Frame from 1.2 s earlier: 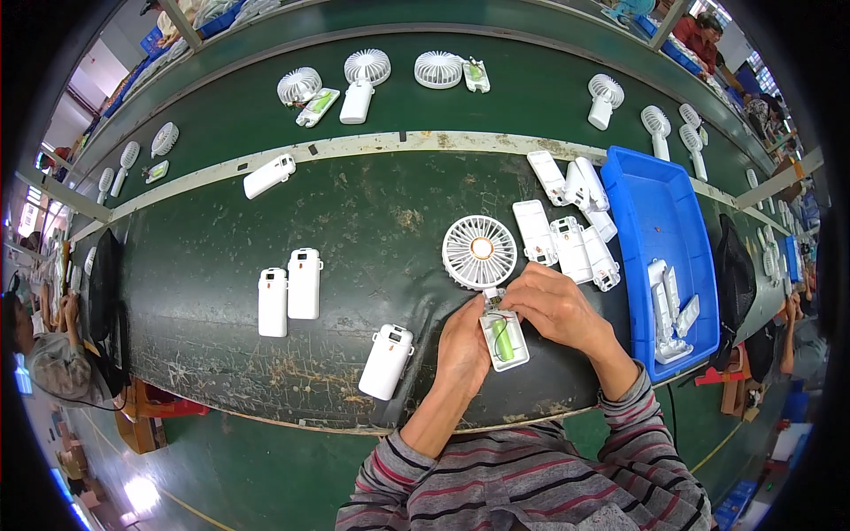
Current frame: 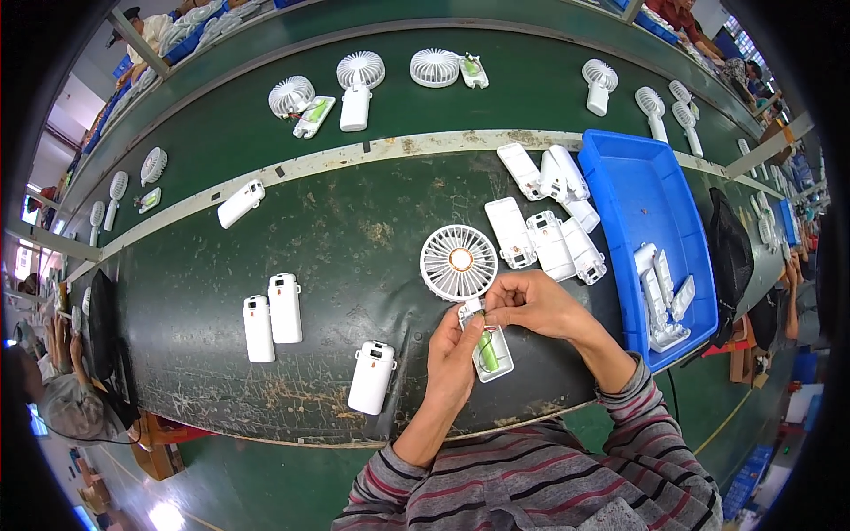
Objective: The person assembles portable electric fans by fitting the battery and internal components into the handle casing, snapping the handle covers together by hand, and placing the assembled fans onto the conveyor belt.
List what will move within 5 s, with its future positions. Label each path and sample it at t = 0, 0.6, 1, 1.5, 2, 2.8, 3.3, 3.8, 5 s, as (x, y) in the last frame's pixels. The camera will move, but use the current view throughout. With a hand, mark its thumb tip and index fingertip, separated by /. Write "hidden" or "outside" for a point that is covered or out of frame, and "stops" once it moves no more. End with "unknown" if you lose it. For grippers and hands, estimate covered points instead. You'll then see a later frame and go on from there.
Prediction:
white handheld fan with orange hub ring: (465, 283) (459, 279) (460, 289) (456, 272) (448, 258) (449, 261) (436, 248) (432, 241) (462, 241)
white handle cover: (509, 231) (509, 231) (509, 231) (509, 231) (509, 231) (509, 231) (505, 229) (535, 275) (505, 289)
left hand: (477, 317)/(480, 299) (477, 322)/(478, 303) (466, 304)/(480, 298) (472, 307)/(472, 291) (473, 309)/(472, 293) (472, 295)/(473, 285) (465, 287)/(465, 273) (443, 270)/(470, 263) (502, 277)/(501, 258)
right hand: (487, 321)/(492, 314) (483, 321)/(491, 315) (496, 318)/(500, 313) (490, 310)/(494, 307) (484, 306)/(495, 307) (490, 305)/(499, 300) (498, 229)/(512, 195) (550, 298)/(554, 258) (518, 321)/(535, 288)

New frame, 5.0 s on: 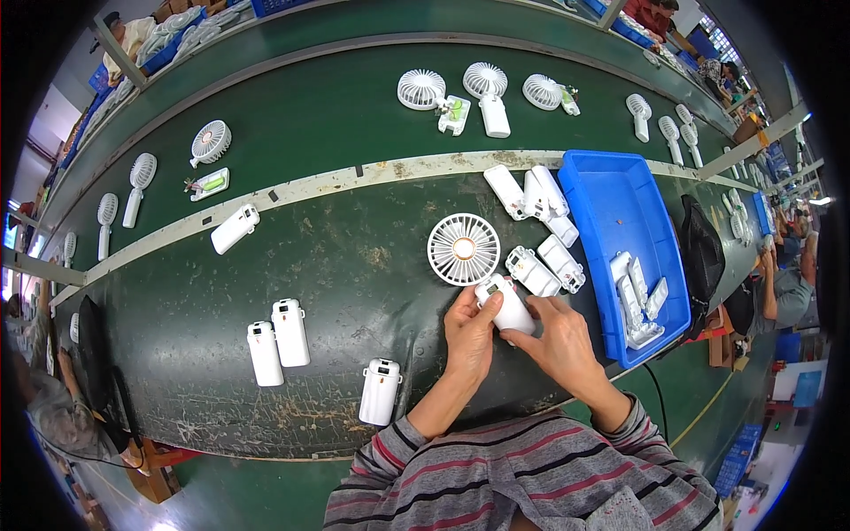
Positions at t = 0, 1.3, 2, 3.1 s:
white handheld fan with orange hub ring: (473, 265) (375, 154) (379, 94) (379, 94)
white handle cover: (506, 305) (396, 179) (390, 124) (390, 124)
white handheld fan with exposed green battery: (432, 98) (432, 98) (497, 107) (399, 315)
left hand: (500, 292)/(497, 274) (427, 277)/(427, 251) (426, 281)/(434, 267) (471, 291)/(452, 266)
right hand: (516, 332)/(530, 300) (409, 169)/(403, 184) (464, 143)/(469, 136) (444, 282)/(461, 189)

